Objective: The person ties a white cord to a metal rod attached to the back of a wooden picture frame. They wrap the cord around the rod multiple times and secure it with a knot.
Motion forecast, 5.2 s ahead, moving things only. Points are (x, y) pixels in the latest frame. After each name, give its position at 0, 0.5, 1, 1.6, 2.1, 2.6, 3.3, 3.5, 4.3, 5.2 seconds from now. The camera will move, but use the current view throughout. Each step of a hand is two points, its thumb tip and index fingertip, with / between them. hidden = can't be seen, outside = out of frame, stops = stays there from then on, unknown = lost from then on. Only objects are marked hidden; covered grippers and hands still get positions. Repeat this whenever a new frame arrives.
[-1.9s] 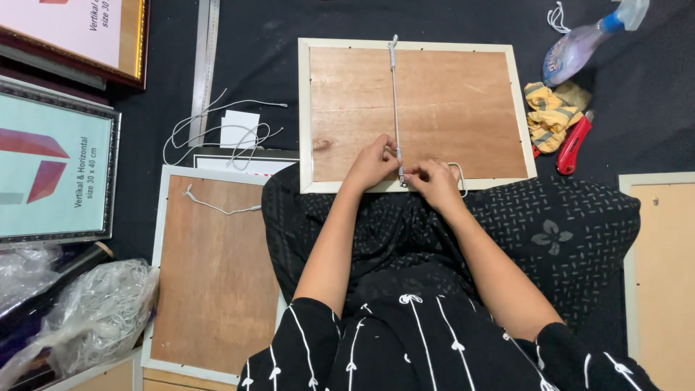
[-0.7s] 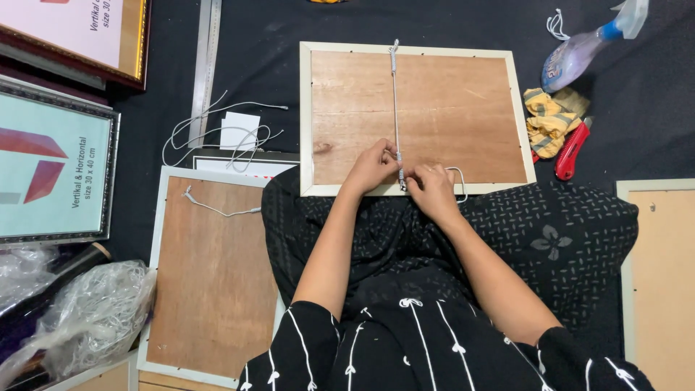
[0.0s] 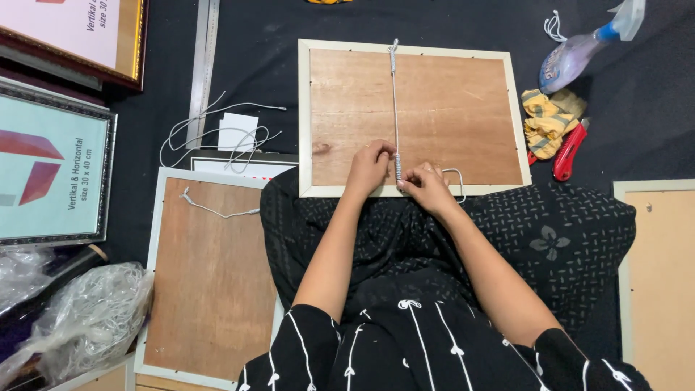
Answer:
left hand: (387, 155)/(397, 151) (378, 152)/(381, 143) (393, 147)/(389, 156) (382, 151)/(386, 147) (384, 157)/(388, 155) (398, 156)/(393, 158) (397, 156)/(394, 158) (397, 157)/(393, 159) (404, 165)/(398, 165) (403, 163)/(398, 158)
right hand: (399, 184)/(402, 181) (395, 184)/(400, 184) (396, 182)/(400, 181) (394, 180)/(401, 180) (395, 166)/(399, 167) (399, 169)/(398, 166) (401, 172)/(405, 167) (400, 173)/(402, 171) (392, 176)/(397, 181) (433, 152)/(430, 161)

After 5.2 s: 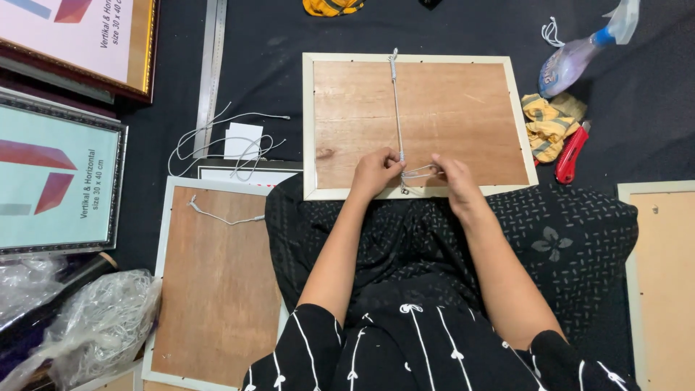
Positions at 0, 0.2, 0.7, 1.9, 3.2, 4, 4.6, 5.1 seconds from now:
right hand: (434, 155)/(430, 163) (489, 135)/(489, 147) (404, 180)/(407, 175) (404, 180)/(402, 177) (416, 172)/(414, 177) (401, 179)/(407, 173) (402, 176)/(403, 175) (406, 177)/(410, 170)

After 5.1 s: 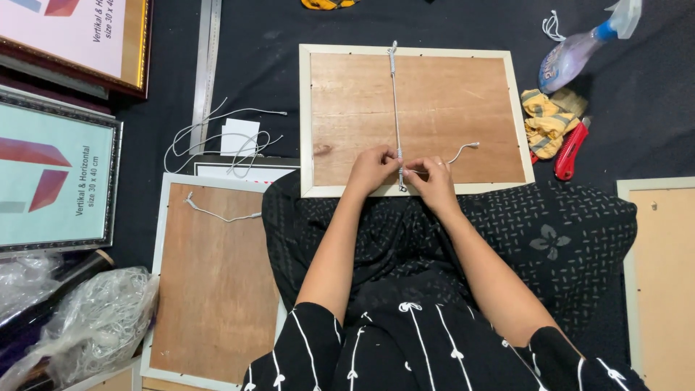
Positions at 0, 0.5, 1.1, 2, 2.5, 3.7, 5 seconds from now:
right hand: (404, 174)/(408, 166) (403, 172)/(406, 167) (392, 184)/(400, 180) (403, 181)/(410, 182) (407, 172)/(407, 181) (403, 180)/(407, 176) (403, 175)/(409, 174)

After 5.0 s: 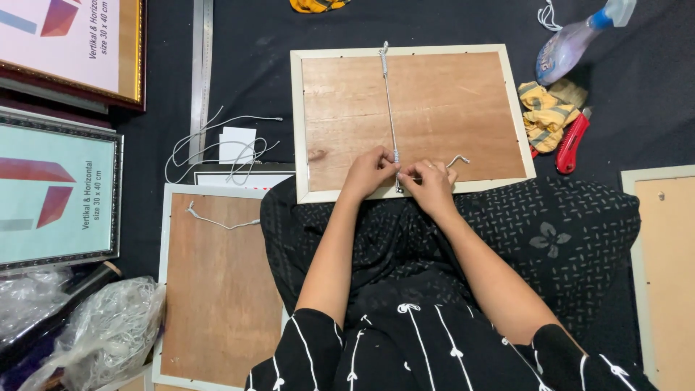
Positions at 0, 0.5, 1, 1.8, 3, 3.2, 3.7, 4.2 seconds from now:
right hand: (400, 177)/(405, 175) (402, 174)/(405, 171) (401, 175)/(409, 169) (395, 184)/(397, 183) (395, 176)/(394, 181) (417, 161)/(415, 166) (405, 175)/(410, 162) (396, 183)/(401, 180)

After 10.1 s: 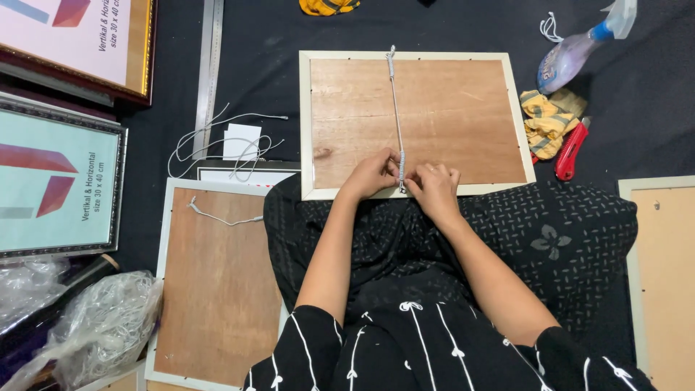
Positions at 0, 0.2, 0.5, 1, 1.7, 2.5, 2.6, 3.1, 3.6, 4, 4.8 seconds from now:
left hand: (401, 184)/(402, 165) (401, 178)/(400, 163) (402, 173)/(399, 163) (397, 170)/(399, 161) (398, 183)/(401, 161) (386, 170)/(394, 156) (392, 169)/(394, 159) (402, 183)/(396, 186) (398, 163)/(400, 193) (402, 167)/(397, 163) (403, 170)/(399, 169)
right hand: (406, 183)/(410, 181) (405, 183)/(411, 183) (403, 181)/(401, 182) (409, 180)/(401, 183) (414, 181)/(400, 180) (403, 182)/(396, 176) (404, 183)/(397, 176) (408, 177)/(400, 178) (406, 173)/(400, 181) (398, 182)/(399, 182) (404, 181)/(402, 177)

